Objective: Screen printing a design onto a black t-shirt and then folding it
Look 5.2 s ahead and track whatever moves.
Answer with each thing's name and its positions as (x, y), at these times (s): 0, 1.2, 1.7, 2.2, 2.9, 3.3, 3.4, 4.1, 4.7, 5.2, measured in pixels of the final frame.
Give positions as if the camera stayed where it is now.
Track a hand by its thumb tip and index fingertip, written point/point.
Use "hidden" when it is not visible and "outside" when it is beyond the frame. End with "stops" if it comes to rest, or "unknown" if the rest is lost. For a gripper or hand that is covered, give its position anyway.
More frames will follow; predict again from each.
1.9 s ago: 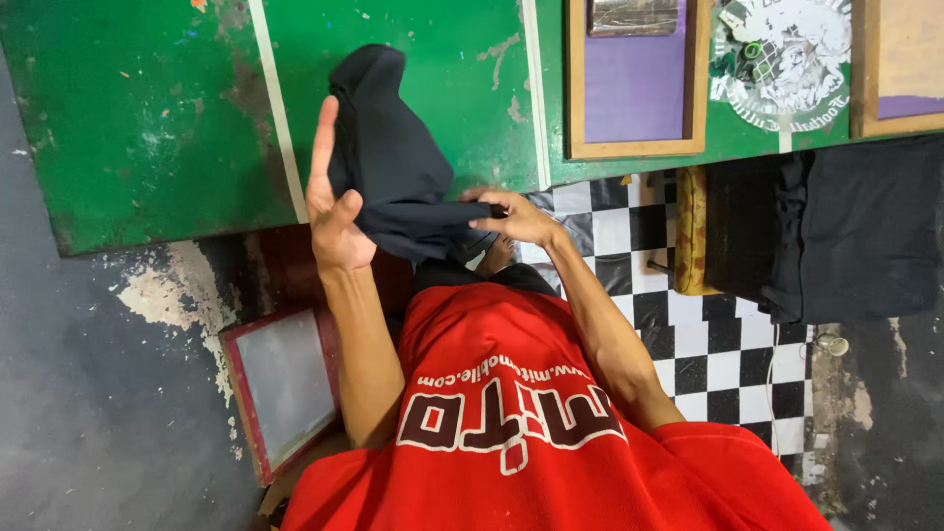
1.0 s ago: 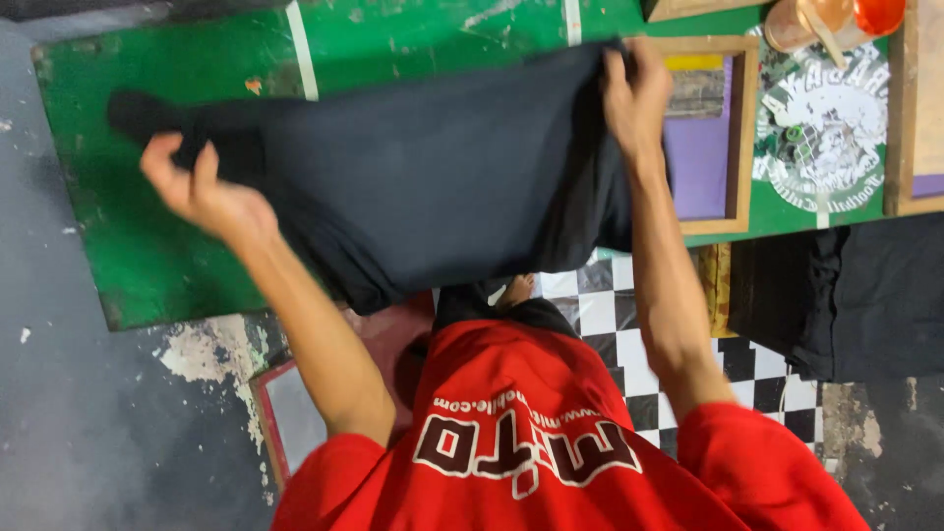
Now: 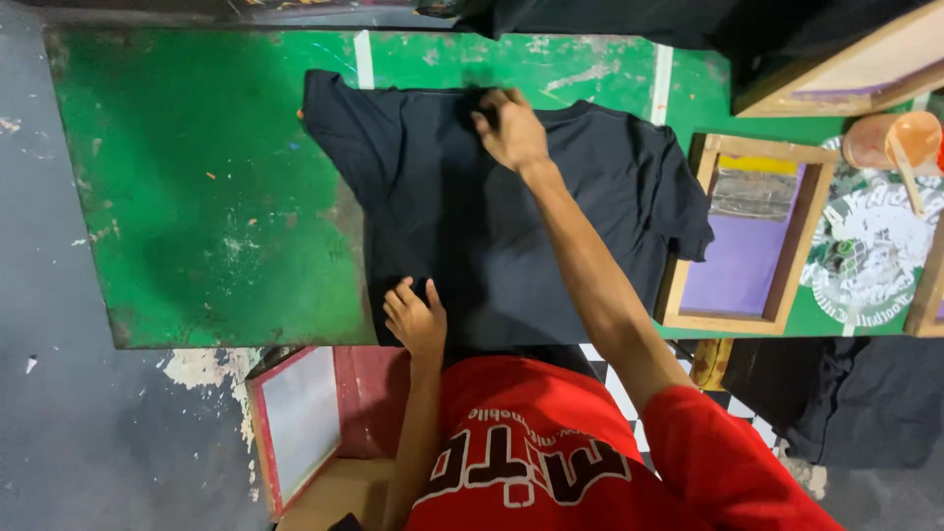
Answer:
black t-shirt: (509, 218) (555, 253) (537, 227) (513, 189) (558, 206) (554, 213) (547, 212) (534, 202) (514, 204) (514, 193)
left hand: (429, 282)/(410, 282) (447, 337)/(436, 326) (453, 199)/(446, 175) (446, 118)/(424, 86) (631, 81)/(621, 63) (624, 88)/(617, 85) (610, 75)/(605, 74) (477, 205)/(458, 185) (414, 295)/(390, 290) (471, 111)/(457, 79)
right hand: (474, 116)/(481, 106) (490, 102)/(491, 96) (579, 191)/(607, 164) (575, 128)/(603, 97) (605, 314)/(606, 316) (605, 325)/(609, 323) (590, 332)/(597, 322) (595, 328)/(605, 327) (603, 327)/(615, 329) (563, 135)/(593, 102)

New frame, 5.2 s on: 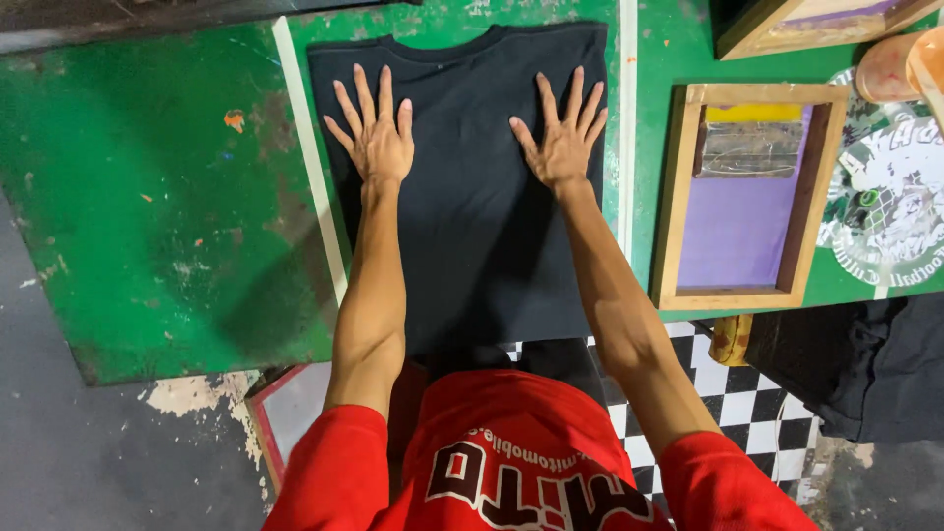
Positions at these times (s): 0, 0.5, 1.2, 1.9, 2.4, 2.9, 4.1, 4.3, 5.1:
black t-shirt: (469, 189) (466, 183) (472, 208) (471, 200) (471, 201) (459, 197) stops
small wooden screen frame with purple mesh: (748, 196) (748, 196) (748, 196) (748, 196) (748, 196) (748, 196) (734, 205) (737, 211) (473, 213)
left hand: (405, 102)/(384, 68) (363, 197)/(329, 179) (380, 324)/(370, 321) (366, 328)/(361, 328) (418, 314)/(397, 285) (507, 296)/(509, 291) (676, 202)/(656, 194) (674, 213)/(654, 203) (409, 232)/(394, 221)
right hand: (512, 117)/(543, 74) (574, 191)/(610, 172) (575, 315)/(573, 316) (587, 310)/(596, 310) (546, 321)/(571, 278) (629, 304)/(639, 295) (798, 224)/(817, 202) (799, 232)/(816, 209) (542, 237)/(560, 208)

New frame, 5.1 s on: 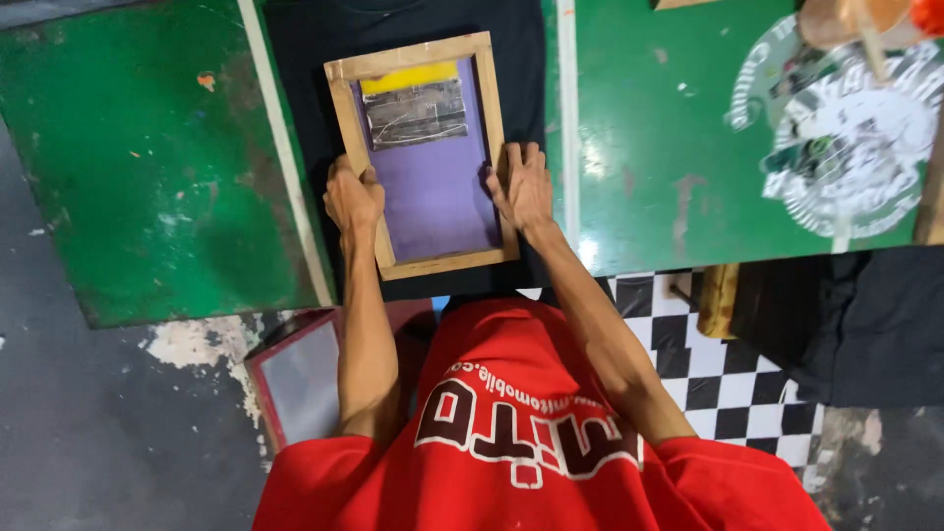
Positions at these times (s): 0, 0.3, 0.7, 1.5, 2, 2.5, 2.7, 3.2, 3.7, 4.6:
small wooden screen frame with purple mesh: (425, 156) (401, 147) (402, 144) (394, 141) stops
squeegee with yellow blade: (415, 106) (415, 106) (415, 106) (410, 105) (411, 114) (412, 143) (421, 233) (406, 102) (412, 229) (414, 220)
left hand: (367, 175)/(353, 166) (348, 158)/(335, 150) (347, 157)/(334, 149) (392, 142)/(406, 78) (406, 140)/(410, 77) (410, 168)/(416, 112) (421, 247)/(427, 200) (408, 135)/(410, 77) (412, 243)/(424, 200) (420, 241)/(428, 196)
right hand: (488, 177)/(509, 152) (464, 168)/(484, 150) (463, 162)/(483, 146) (463, 153)/(471, 125) stops

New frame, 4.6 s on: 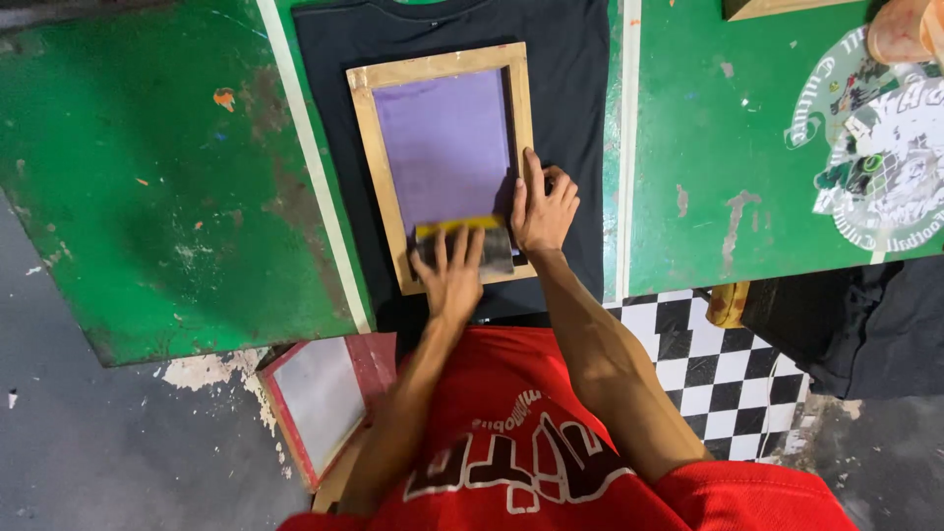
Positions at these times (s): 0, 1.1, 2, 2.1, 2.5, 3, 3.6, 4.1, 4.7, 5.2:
small wooden screen frame with purple mesh: (447, 167) (443, 162) (450, 169) (448, 175) (453, 179) (452, 181) (454, 207) (453, 218) (452, 187) (446, 181)
squeegee with yellow blade: (463, 249) (454, 252) (463, 263) (459, 227) (454, 133) (446, 144) stops
left hand: (469, 270)/(481, 226) (457, 276)/(472, 232) (466, 283)/(477, 236) (461, 248)/(473, 196) (447, 168)/(463, 108) (438, 294)/(420, 264) (414, 321)/(405, 292) (408, 322)/(400, 290) (420, 307)/(417, 284) (435, 231)/(430, 190)
right hand: (520, 182)/(528, 150) (517, 183)/(525, 151) (521, 185)/(529, 153) (521, 185)/(530, 154) (524, 189)/(534, 160) (510, 299)/(519, 253) (529, 305)/(534, 275) (530, 312)/(536, 281) (521, 298)/(526, 277) (513, 223)/(532, 188)

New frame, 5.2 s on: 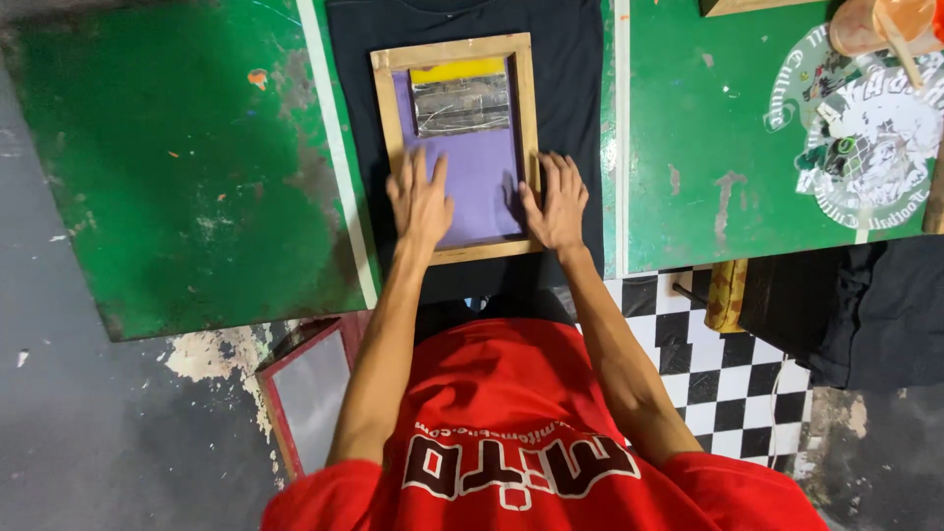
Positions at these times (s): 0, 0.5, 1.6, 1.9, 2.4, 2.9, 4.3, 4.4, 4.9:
squeegee with yellow blade: (460, 96) (451, 100) (459, 91) (464, 157) (456, 148) (461, 169) (465, 206) (466, 163) (465, 162)
left hand: (446, 199)/(443, 158) (443, 148)/(456, 86) (455, 132)/(466, 80) (458, 192)/(468, 142) (455, 189)/(462, 135) (459, 211)/(465, 155) (463, 240)/(471, 188) (462, 205)/(471, 151) (462, 207)/(471, 153)
right hand: (520, 187)/(537, 155) (519, 160)/(527, 135) stops

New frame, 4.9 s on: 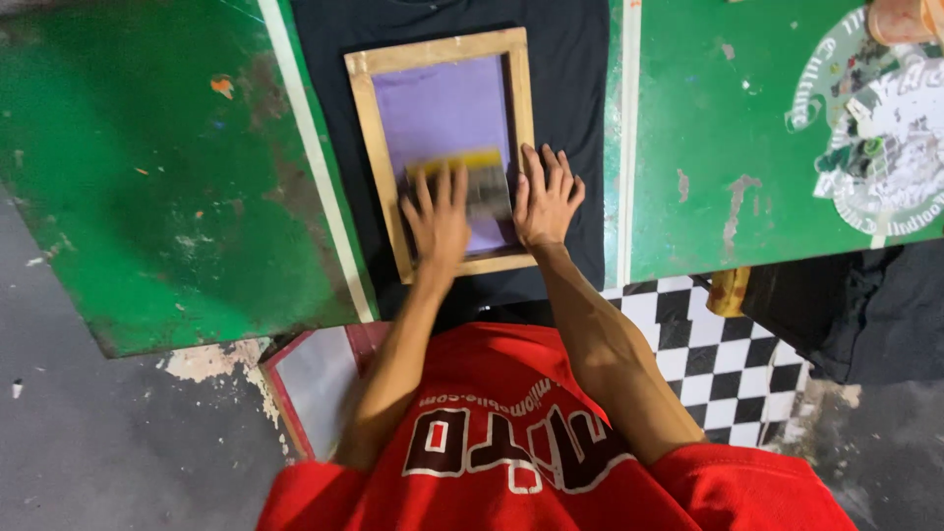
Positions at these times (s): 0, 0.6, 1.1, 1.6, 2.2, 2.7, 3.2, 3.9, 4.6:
small wooden screen frame with purple mesh: (445, 155) (450, 161) (450, 166) (452, 168) (457, 191) (457, 189) (456, 178) (449, 164) (446, 160)
squeegee with yellow blade: (456, 186) (455, 104) (448, 118) stops
left hand: (456, 223)/(463, 169) (451, 158)/(458, 91) (440, 234)/(416, 203) (424, 289)/(416, 270) (409, 301)/(402, 269) (412, 298)/(400, 267) (418, 296)/(414, 272) (444, 203)/(441, 152) (456, 156)/(464, 89)
right hand: (521, 180)/(525, 149) (522, 183)/(527, 152) (523, 186)/(527, 154) (523, 284)/(527, 259) (547, 286)/(544, 262) (545, 286)/(538, 259) (532, 283)/(529, 260) (512, 201)/(531, 170) (519, 178)/(524, 148)

